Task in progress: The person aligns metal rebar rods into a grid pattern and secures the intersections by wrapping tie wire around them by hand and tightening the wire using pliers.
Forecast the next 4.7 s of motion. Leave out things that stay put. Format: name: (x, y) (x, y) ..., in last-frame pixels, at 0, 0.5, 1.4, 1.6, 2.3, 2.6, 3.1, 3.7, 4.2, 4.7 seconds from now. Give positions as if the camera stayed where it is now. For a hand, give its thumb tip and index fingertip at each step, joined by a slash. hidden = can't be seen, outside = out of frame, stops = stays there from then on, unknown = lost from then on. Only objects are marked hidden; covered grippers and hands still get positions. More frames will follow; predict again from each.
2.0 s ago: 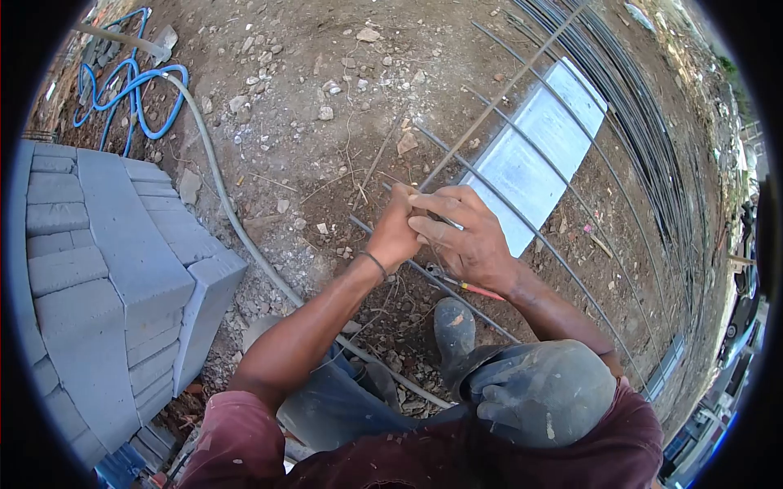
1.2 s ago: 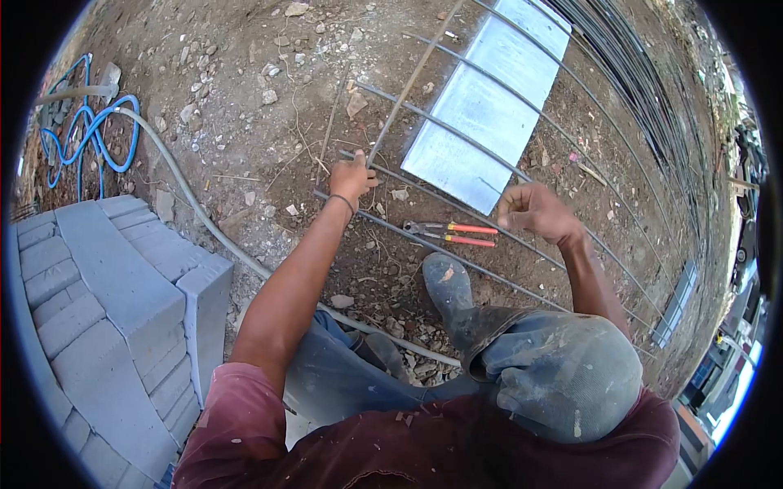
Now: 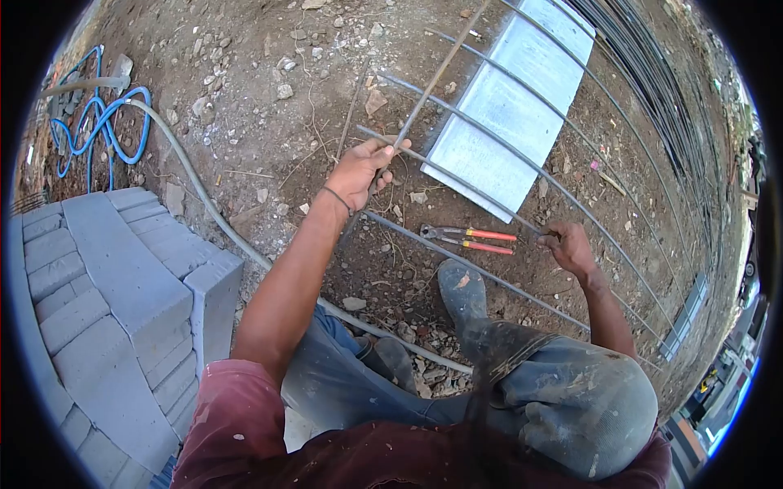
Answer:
long gray rebar rod: (524, 222) (514, 219) (508, 219) (509, 219) (508, 220) (511, 220) (515, 220) (494, 215) (511, 218) (501, 216)
thin tie wire: (543, 236) (544, 239) (426, 146) (423, 131) (444, 130) (407, 137) (416, 118) (406, 144) (391, 154) (392, 138)
right hand: (542, 238)/(546, 234) (543, 240)/(546, 234) (485, 128)/(451, 129) (479, 117)/(451, 120) (454, 134)/(461, 135) (420, 135)/(416, 137) (431, 120)/(429, 117) (412, 137)/(412, 136) (396, 156)/(401, 153) (381, 131)/(386, 118)

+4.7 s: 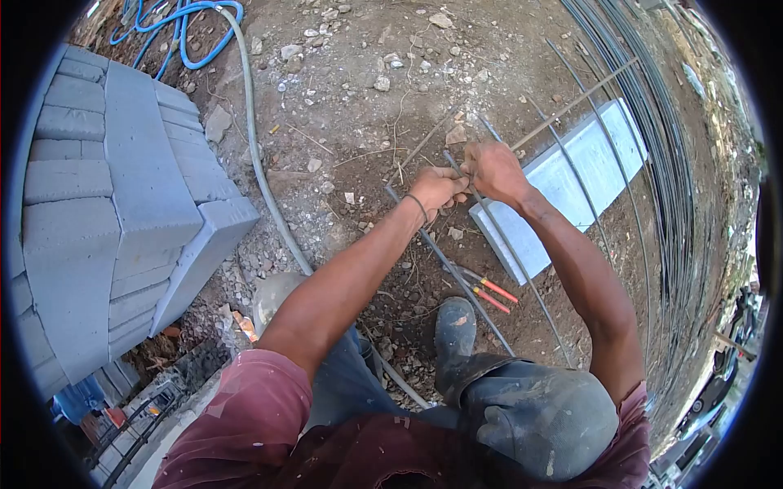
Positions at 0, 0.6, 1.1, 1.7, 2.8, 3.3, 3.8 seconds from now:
thin tie wire: (469, 175) (471, 179) (470, 174) (474, 193) (479, 189) stops
right hand: (465, 165)/(474, 157) (475, 175)/(480, 170) (474, 168)/(479, 167) (474, 200)/(477, 195) (471, 191)/(495, 171) (474, 192)/(488, 174) (480, 187)/(484, 184)

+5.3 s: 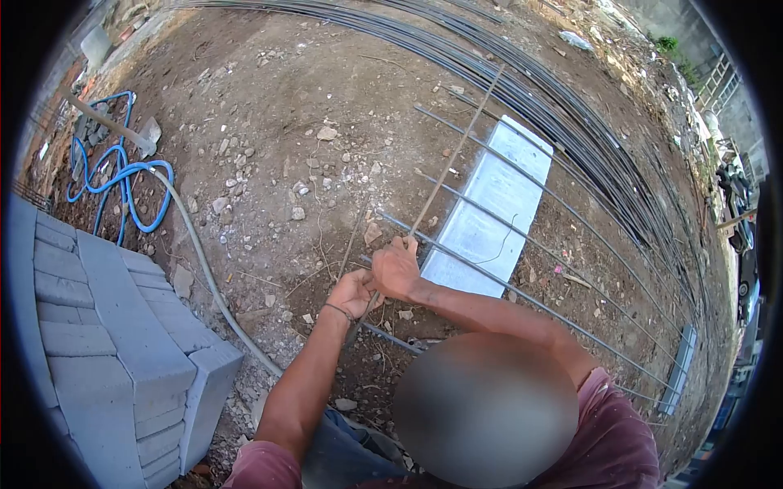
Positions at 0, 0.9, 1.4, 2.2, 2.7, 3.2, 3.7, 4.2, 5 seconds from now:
red-handled pliers: (449, 347) (449, 347) (449, 347) (449, 347) (449, 347) (449, 347) (446, 346) (482, 321) (419, 265)
short rusty rebar rod: (420, 220) (416, 225) (414, 227) (411, 228) (417, 209) (412, 229) (410, 230) stops
long gray rebar rod: hidden (466, 332) (462, 333) (455, 335) (456, 339) (467, 340) (462, 343) (451, 347) (439, 353)
thin tie wire: (382, 276) (384, 274) (382, 270) (396, 279) (390, 259) (414, 294) stops
left hand: (373, 272)/(380, 270) (354, 254)/(371, 263) (374, 254)/(387, 264) (386, 263)/(390, 270) (385, 265)/(389, 272) (389, 268)/(391, 276) (381, 260)/(388, 271) stops
right hand: (376, 269)/(381, 266) (385, 281)/(381, 268) (382, 280)/(382, 264) (396, 277)/(401, 279) (386, 245)/(387, 244) (401, 281)/(396, 290) (456, 352)/(460, 340) (496, 331)/(514, 325) (442, 272)/(460, 259)

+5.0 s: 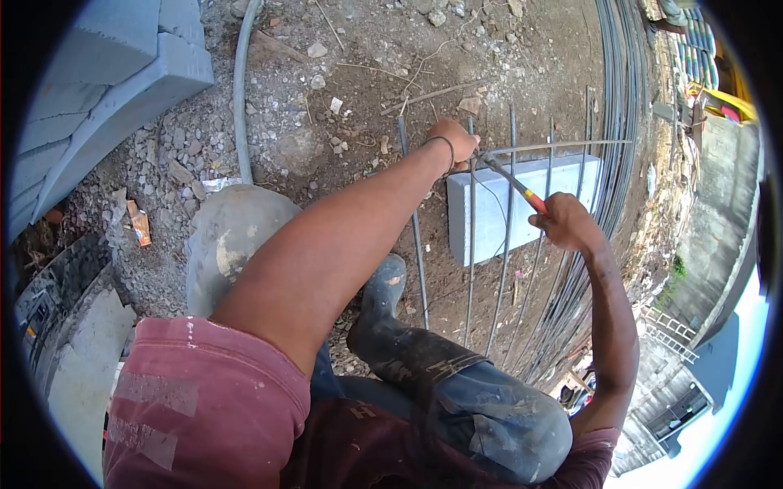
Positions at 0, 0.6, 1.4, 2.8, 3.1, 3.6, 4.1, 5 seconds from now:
red-handled pliers: (522, 189) (522, 183) (518, 184) (520, 187) (513, 203) (521, 199) (527, 206) (524, 188)
long gray rebar rod: (471, 271) (471, 273) (479, 272) (470, 271) (469, 276) (474, 287) stops
thin tie wire: (492, 193) (492, 193) (492, 193) (492, 193) (492, 193) (488, 178) (493, 175) (493, 174)
left hand: (477, 134)/(475, 145) (477, 138)/(473, 149) (481, 139)/(469, 150) (484, 148)/(472, 157) (485, 139)/(477, 155) (509, 171)/(506, 187) (506, 153)/(513, 169) (514, 161)/(512, 172)
right hand: (534, 215)/(551, 222) (536, 209)/(552, 210) (541, 199)/(545, 194) (544, 196)/(562, 190) (527, 211)/(524, 235) (527, 236)/(537, 240) (524, 233)/(531, 236) (542, 204)/(554, 194)

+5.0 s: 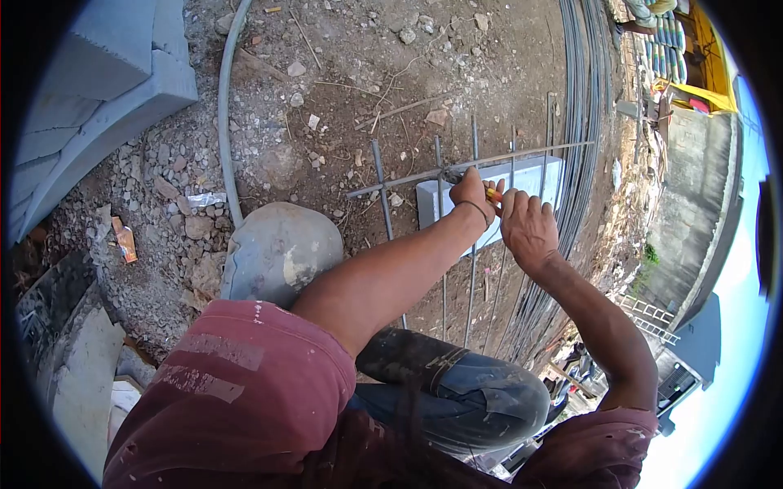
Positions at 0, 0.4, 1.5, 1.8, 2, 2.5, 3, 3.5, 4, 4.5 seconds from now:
red-handled pliers: (488, 192) (486, 208) (491, 208) (494, 213) (503, 221) (630, 240) (652, 357) (666, 379) (736, 238) (719, 170)
thin tie wire: (459, 181) (458, 179) (463, 182) (471, 187) (487, 191) (603, 205) (753, 198) hidden hidden hidden
left hand: (478, 169)/(477, 179) (473, 163)/(473, 178) (472, 165)/(479, 180) (481, 165)/(485, 177) (504, 183)/(504, 193) (544, 185)/(547, 191) (732, 159)/(716, 166) (682, 43)/(680, 51) unknown
right hand: (505, 206)/(515, 196) (497, 245)/(499, 242) (500, 233)/(507, 226) (493, 220)/(489, 244) (494, 231)/(482, 250) (549, 277)/(527, 272) (613, 379)/(603, 377) (622, 381)/(629, 374) (727, 218)/(722, 202) (678, 148)/(672, 140)

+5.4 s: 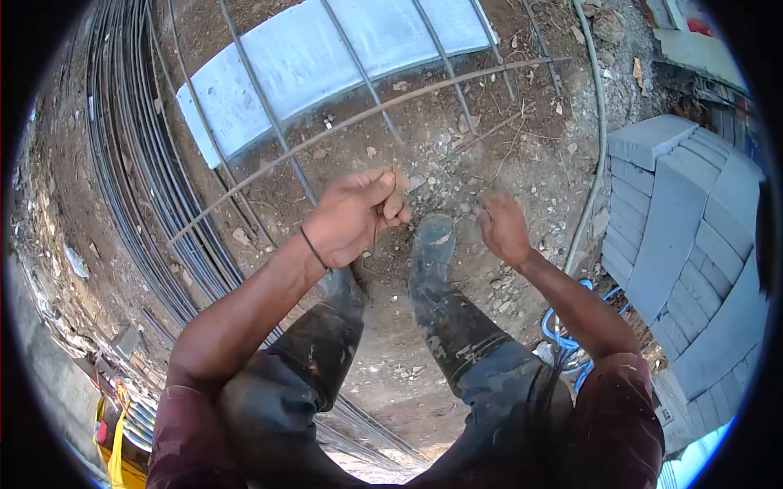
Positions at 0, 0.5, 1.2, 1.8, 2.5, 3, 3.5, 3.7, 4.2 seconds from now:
red-handled pliers: (480, 215) (511, 260) (511, 260) hidden hidden hidden hidden hidden hidden
short rusty rebar rod: (416, 94) (416, 94) (418, 95) (406, 104) (316, 153) (316, 153) (316, 153) (278, 174) (290, 163)
long gray rebar rod: (428, 24) (428, 24) outside outside outside stops
long gray rebar rod: (151, 37) (151, 37) (151, 37) (151, 37) (151, 37) (166, 85) (141, 74) stops
thin tie wire: (385, 202) (430, 82) (360, 137) (355, 147) (217, 243) (225, 229) (232, 236) stops
left hand: (382, 170)/(404, 182) (418, 83)/(427, 74) (359, 127)/(365, 110) (361, 137)/(369, 115) (229, 236)/(222, 242) (228, 226)/(223, 234) (172, 263)/(193, 244) (177, 247)/(195, 237) (186, 244)/(192, 241)
right hand: (479, 215)/(484, 199) (441, 114)/(424, 108) (464, 119)/(461, 112) (430, 116)/(430, 106) (360, 219)/(364, 223) (355, 226)/(358, 227) (285, 280)/(299, 277) (263, 261)/(281, 266) (251, 198)/(269, 201)

